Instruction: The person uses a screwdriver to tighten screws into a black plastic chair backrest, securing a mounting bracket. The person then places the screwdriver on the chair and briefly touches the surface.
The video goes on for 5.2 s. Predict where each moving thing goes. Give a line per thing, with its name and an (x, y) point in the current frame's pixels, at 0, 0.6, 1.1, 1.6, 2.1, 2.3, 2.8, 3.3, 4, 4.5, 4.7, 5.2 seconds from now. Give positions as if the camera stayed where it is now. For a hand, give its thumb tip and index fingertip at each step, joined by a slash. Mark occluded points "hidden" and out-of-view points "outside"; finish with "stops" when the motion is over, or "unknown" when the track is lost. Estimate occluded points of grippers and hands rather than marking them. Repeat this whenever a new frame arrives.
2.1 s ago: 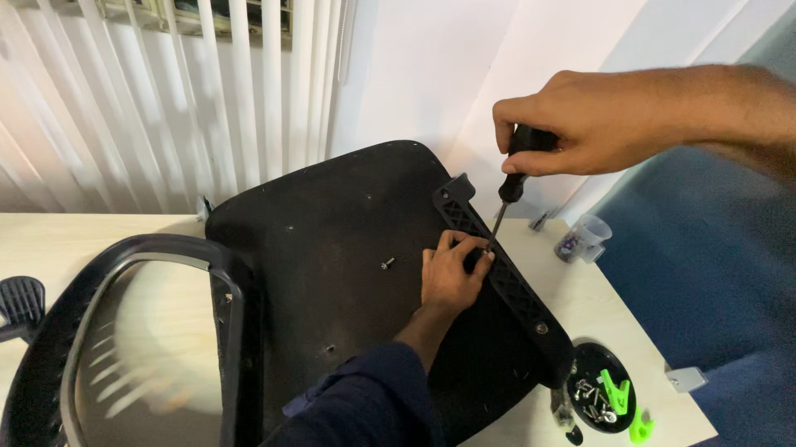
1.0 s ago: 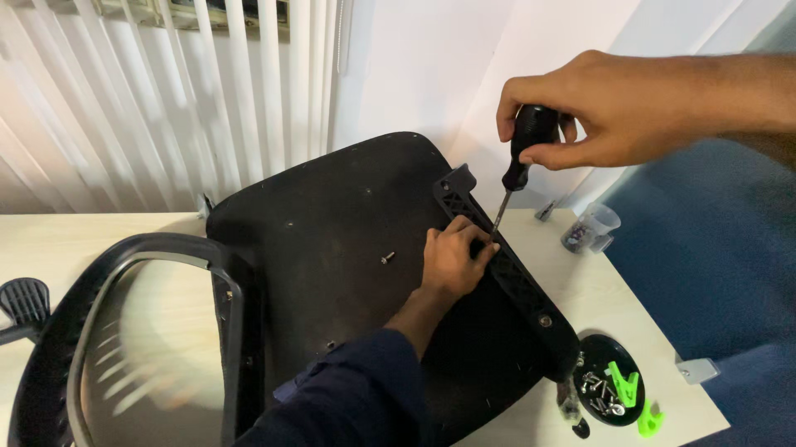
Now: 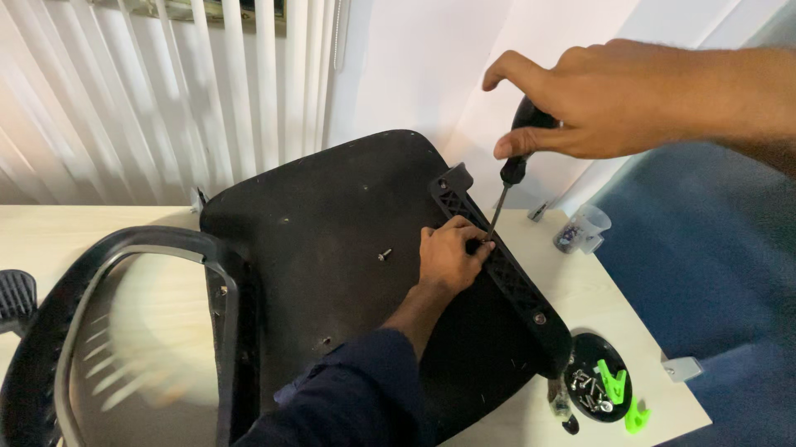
black-handled screwdriver: (512, 170) (511, 173) (512, 185) (511, 182) (505, 183) (505, 177) (516, 179) (513, 183) (522, 177) (580, 155) (536, 220) (459, 333)
small metal screw: (486, 241) hidden hidden hidden hidden hidden hidden hidden hidden hidden hidden (412, 288)
left hand: (491, 248)/(487, 242) (490, 246)/(488, 237) (493, 248)/(487, 237) (498, 249)/(481, 235) (498, 250)/(489, 236) (496, 248)/(484, 238) (499, 243)/(480, 233) (494, 245)/(477, 235) (498, 247)/(481, 233) (493, 234)/(478, 228) (489, 238)/(472, 240) (408, 285)/(399, 296)
right hand: (512, 148)/(513, 90) (513, 172)/(492, 115) (533, 184)/(516, 165) (523, 183)/(502, 162) (518, 179)/(508, 170) (524, 166)/(493, 137) (510, 177)/(506, 158) (520, 181)/(506, 157) (543, 163)/(542, 138) (643, 180)/(638, 181) (573, 248)/(549, 246) (441, 341)/(449, 360)

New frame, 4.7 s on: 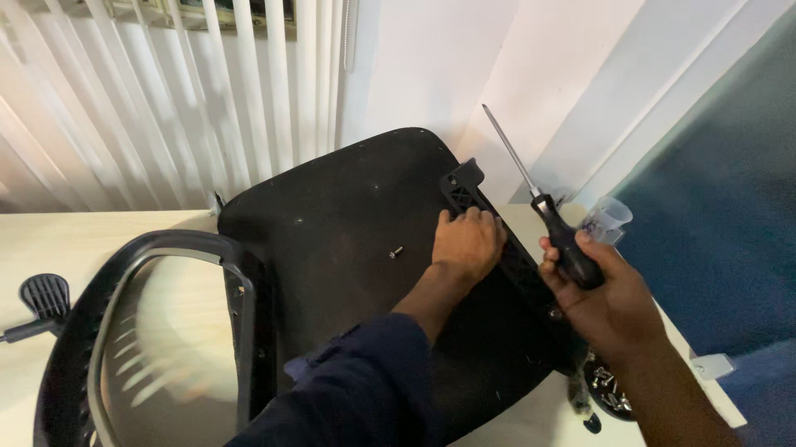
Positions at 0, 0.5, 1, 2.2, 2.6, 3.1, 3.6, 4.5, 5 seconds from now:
black-handled screwdriver: (545, 207) (469, 320) (597, 336) (653, 370) (655, 281) (601, 277) (693, 313) (697, 289) (693, 287)
small metal screw: hidden (424, 278) (469, 288) hidden hidden hidden hidden hidden hidden
left hand: (500, 227)/(484, 229) (420, 275)/(412, 286) (471, 288)/(456, 288) (540, 246)/(511, 236) (556, 282)/(527, 241) (529, 293)/(508, 251) (537, 310)/(525, 275) (570, 328)/(564, 313) (574, 332)/(565, 317)
right hand: (582, 234)/(560, 233) (451, 328)/(459, 346) (576, 339)/(596, 328) (639, 378)/(654, 385) (662, 299)/(666, 270) (619, 304)/(632, 278) (738, 316)/outside (721, 266)/(779, 215) (723, 262)/(771, 220)

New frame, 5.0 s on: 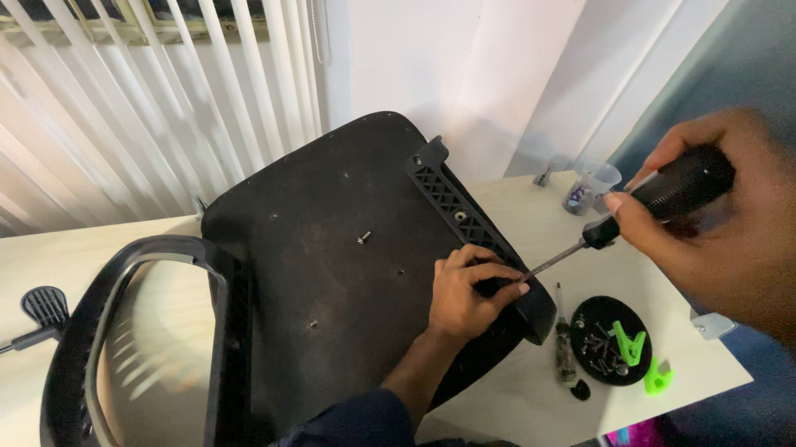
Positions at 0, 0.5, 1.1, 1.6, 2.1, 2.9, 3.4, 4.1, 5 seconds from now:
black-handled screwdriver: (602, 232) (596, 228) (586, 230) (550, 246) (559, 245) (534, 220) (551, 220) (559, 216) (557, 217)
left hand: (526, 292)/(518, 279) (526, 293)/(518, 281) (525, 294)/(517, 282) (518, 299)/(514, 286) (515, 297)/(513, 282) (512, 293)/(513, 281) (510, 298)/(515, 280) stops
right hand: (628, 204)/(662, 157) (622, 191)/(641, 163) (600, 196)/(632, 178) (546, 231)/(573, 203) (587, 232)/(593, 212) (532, 204)/(541, 167) (571, 191)/(577, 173) (576, 200)/(566, 168) (564, 203)/(579, 174)

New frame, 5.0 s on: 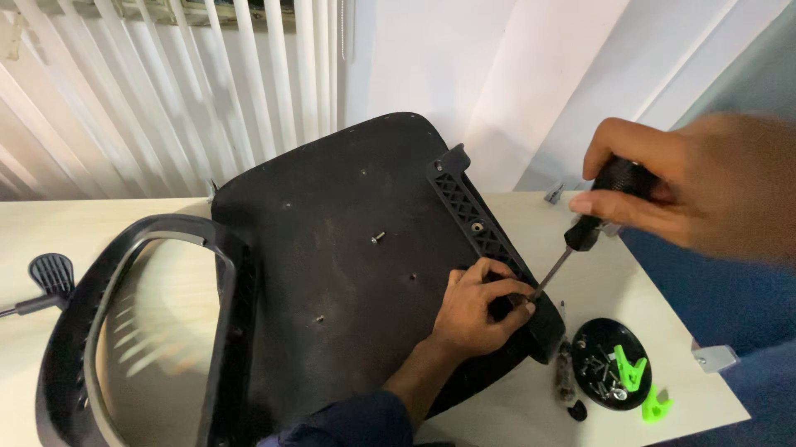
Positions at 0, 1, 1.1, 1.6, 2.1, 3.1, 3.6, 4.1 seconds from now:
black-handled screwdriver: (583, 232) (597, 245) (596, 242) (592, 236) (592, 234) (566, 239) (569, 242) (578, 242)
small metal screw: (530, 299) (557, 298) (563, 294) (569, 295) (571, 296) (545, 305) (540, 308) (545, 312)
left hand: (527, 312)/(529, 296) (554, 310)/(549, 291) (556, 306)/(552, 288) (561, 308)/(550, 293) (563, 307)/(554, 292) (537, 313)/(531, 297) (531, 319)/(530, 296) (530, 323)/(531, 295)
right hand: (592, 220)/(609, 192) (603, 242)/(586, 228) (594, 236)/(574, 224) (598, 225)/(563, 211) (599, 226)/(574, 196) (564, 237)/(540, 216) (576, 244)/(553, 222) (574, 233)/(548, 214)

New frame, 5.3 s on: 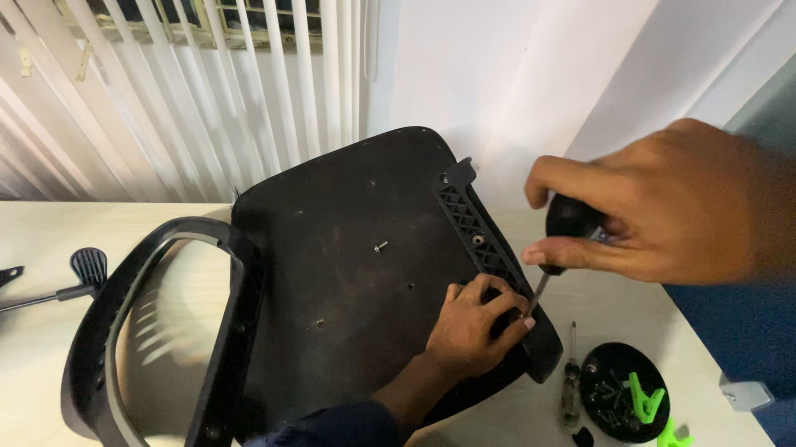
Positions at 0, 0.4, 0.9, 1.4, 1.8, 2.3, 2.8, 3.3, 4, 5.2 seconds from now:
black-handled screwdriver: (556, 255) (565, 275) (574, 260) (549, 257) (556, 253) (545, 255) (544, 234) (563, 259) (561, 252) (547, 239)
small metal screw: (526, 317) (530, 314) (534, 310) (533, 310) (533, 307) (538, 309) (545, 311) (551, 312) (545, 323) (534, 319)
right hand: (562, 258)/(564, 220) (575, 283)/(571, 246) (591, 234)/(592, 194) (555, 227)/(578, 154) (569, 205)/(552, 188) (564, 205)/(520, 208) (518, 220)/(526, 192) (577, 208)/(532, 218) (584, 141)/(552, 170) (550, 151)/(544, 156)

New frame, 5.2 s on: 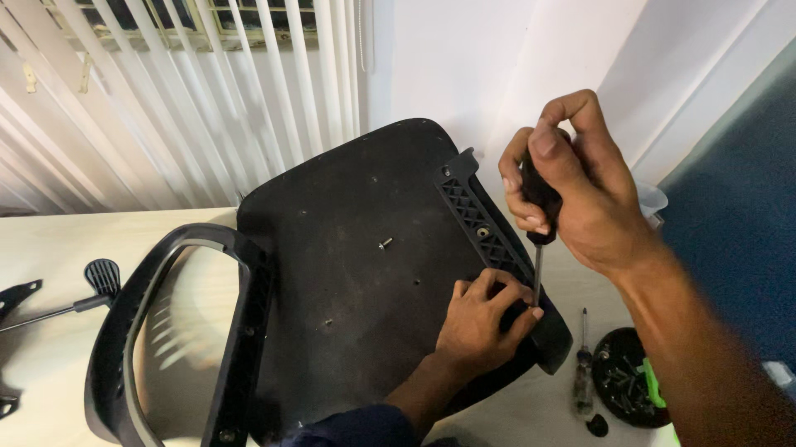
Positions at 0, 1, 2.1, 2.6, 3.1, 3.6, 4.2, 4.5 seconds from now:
black-handled screwdriver: (542, 226) (567, 229) (560, 230) (564, 228) (564, 228) (561, 224) stops
left hand: (538, 317)/(529, 301) (521, 323)/(528, 300) (525, 324)/(529, 300) (526, 324)/(528, 304) (525, 325)/(530, 303) (526, 321)/(530, 299) stops
right hand: (542, 137)/(536, 142) (654, 98)/(577, 151) (653, 95)/(567, 137) (649, 90)/(561, 147) (639, 90)/(569, 160) (635, 91)/(569, 156) (648, 94)/(567, 155) (633, 102)/(560, 155)

